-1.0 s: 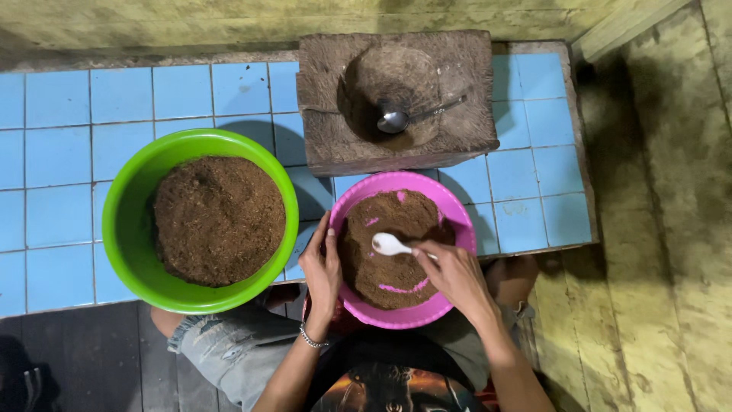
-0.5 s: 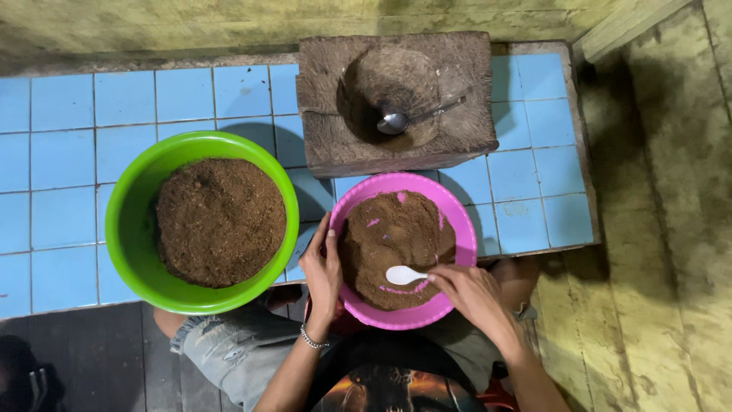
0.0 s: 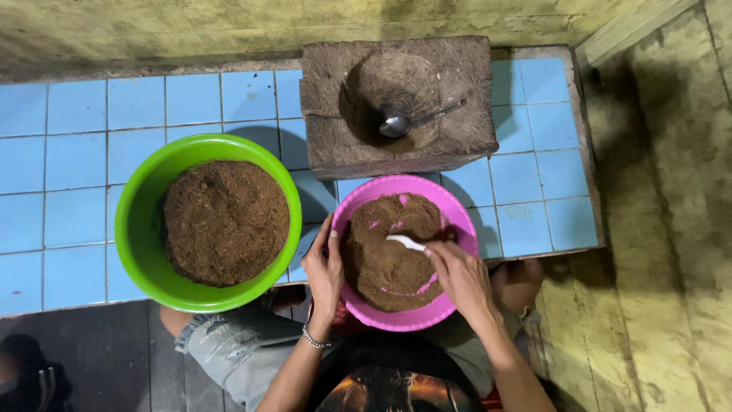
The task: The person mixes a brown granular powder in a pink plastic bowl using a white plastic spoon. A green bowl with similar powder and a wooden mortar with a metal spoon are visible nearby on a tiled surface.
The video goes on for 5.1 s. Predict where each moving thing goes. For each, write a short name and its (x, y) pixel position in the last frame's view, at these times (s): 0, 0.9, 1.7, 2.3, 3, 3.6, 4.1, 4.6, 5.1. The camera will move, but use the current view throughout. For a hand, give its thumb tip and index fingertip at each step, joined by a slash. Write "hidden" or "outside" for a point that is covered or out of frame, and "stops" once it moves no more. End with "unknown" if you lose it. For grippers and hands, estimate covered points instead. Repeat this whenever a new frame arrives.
white plastic spoon: (411, 243) (403, 229) (439, 219) (426, 202) (375, 230) (427, 206) (421, 199) (418, 204) (432, 205)
left hand: (331, 232)/(332, 211) (335, 245)/(313, 222) (329, 245)/(324, 224) (322, 234)/(308, 217) (331, 236)/(330, 213) stops
right hand: (430, 254)/(423, 254) (417, 241)/(413, 240) (446, 240)/(444, 235) (437, 221)/(432, 215) (395, 240)/(385, 238) (438, 222)/(432, 220) (440, 214)/(432, 210) (436, 223)/(428, 219) (442, 222)/(434, 219)

